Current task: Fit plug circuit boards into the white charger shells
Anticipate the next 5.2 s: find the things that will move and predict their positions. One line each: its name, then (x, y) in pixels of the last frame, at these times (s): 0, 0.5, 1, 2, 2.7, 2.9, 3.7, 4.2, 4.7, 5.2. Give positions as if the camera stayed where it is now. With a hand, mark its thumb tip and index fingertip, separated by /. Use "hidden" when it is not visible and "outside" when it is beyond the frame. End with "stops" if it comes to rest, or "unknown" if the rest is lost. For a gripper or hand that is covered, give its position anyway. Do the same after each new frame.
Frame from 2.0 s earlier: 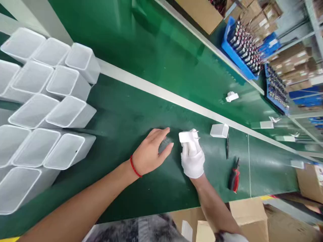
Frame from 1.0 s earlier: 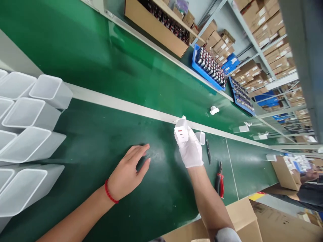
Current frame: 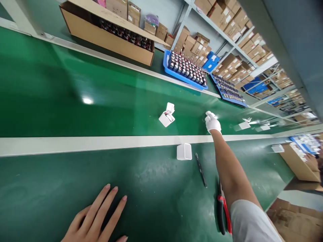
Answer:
circuit board with white plug cap: (197, 123) (217, 116) outside outside outside outside outside outside outside outside
white charger shell: (184, 152) (184, 152) (184, 152) (177, 156) (117, 227) (116, 229) outside (113, 239) (113, 235) (137, 221)

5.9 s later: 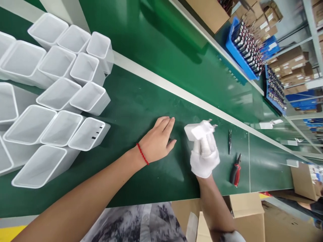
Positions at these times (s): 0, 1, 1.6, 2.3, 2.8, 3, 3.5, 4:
circuit board with white plug cap: (202, 130) (188, 131) (207, 117) (213, 78) (208, 82) stops
white charger shell: (193, 132) (200, 132) (215, 128) (207, 77) (259, 107) stops
white charger shell: (89, 134) (89, 134) (89, 134) (89, 134) (89, 134) (89, 134) (132, 138) (161, 140)
left hand: (175, 136)/(177, 119) (176, 133)/(179, 120) (174, 133)/(177, 120) (173, 135)/(178, 122) (174, 138)/(176, 129) (169, 143)/(168, 136) unknown
right hand: (192, 137)/(196, 127) (196, 139)/(211, 124) (225, 120)/(213, 114) (208, 75)/(228, 64) (193, 105)/(205, 95) (191, 112)/(194, 104) (193, 111)/(193, 106) (193, 110)/(195, 108)

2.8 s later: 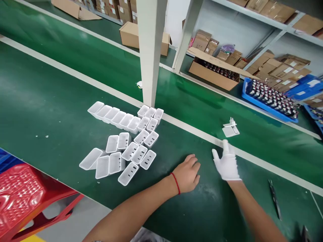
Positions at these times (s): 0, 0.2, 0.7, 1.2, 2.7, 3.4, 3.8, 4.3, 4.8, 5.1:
white charger shell: (148, 159) (148, 159) (169, 167) (189, 175) (206, 179) stops
circuit board with white plug cap: (140, 84) (140, 84) (140, 84) (140, 84) (181, 103) (231, 161) (219, 181) (213, 179) (211, 178) (209, 178)
left hand: (200, 175)/(201, 167) (195, 177)/(194, 171) unknown
right hand: (216, 147)/(226, 138) (214, 152)/(217, 145) (216, 152)/(216, 148) (216, 151)/(218, 150) (179, 107)/(182, 103) (241, 166)/(228, 155) (223, 192)/(223, 173) (218, 185)/(214, 175) (215, 182)/(213, 175) (215, 184)/(211, 177)

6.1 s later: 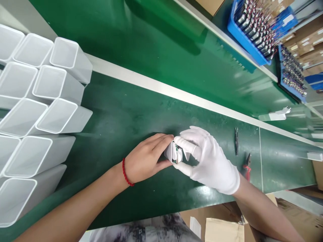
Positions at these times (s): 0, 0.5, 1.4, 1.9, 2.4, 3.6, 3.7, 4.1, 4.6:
white charger shell: (173, 153) (175, 151) (176, 150) (181, 147) (183, 143) (187, 138) (188, 138) (205, 135) (196, 105)
circuit board with white plug cap: (178, 153) (181, 149) (182, 140) (190, 137) (192, 133) (195, 133) (194, 133) (222, 119) (211, 90)
left hand: (171, 159)/(176, 140) (171, 159)/(176, 139) (171, 156)/(176, 144) (165, 145)/(164, 130) (161, 142)/(164, 131) stops
right hand: (178, 158)/(175, 142) (181, 162)/(198, 131) (174, 157)/(177, 148) (164, 154)/(166, 136) (177, 152)/(185, 136) (192, 144)/(192, 134) (192, 144)/(192, 133) (212, 137)/(209, 126) (203, 97)/(218, 80)

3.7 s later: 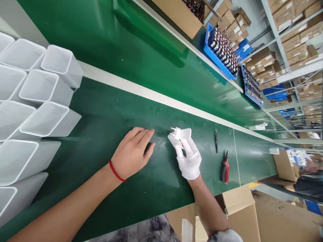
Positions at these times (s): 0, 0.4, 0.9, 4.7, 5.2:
white charger shell: (175, 139) (189, 134) (182, 110) hidden hidden
circuit board with white plug cap: (181, 134) (201, 120) (193, 98) hidden hidden
right hand: (179, 144)/(179, 135) (195, 136)/(192, 127) (186, 103)/(197, 90) outside unknown

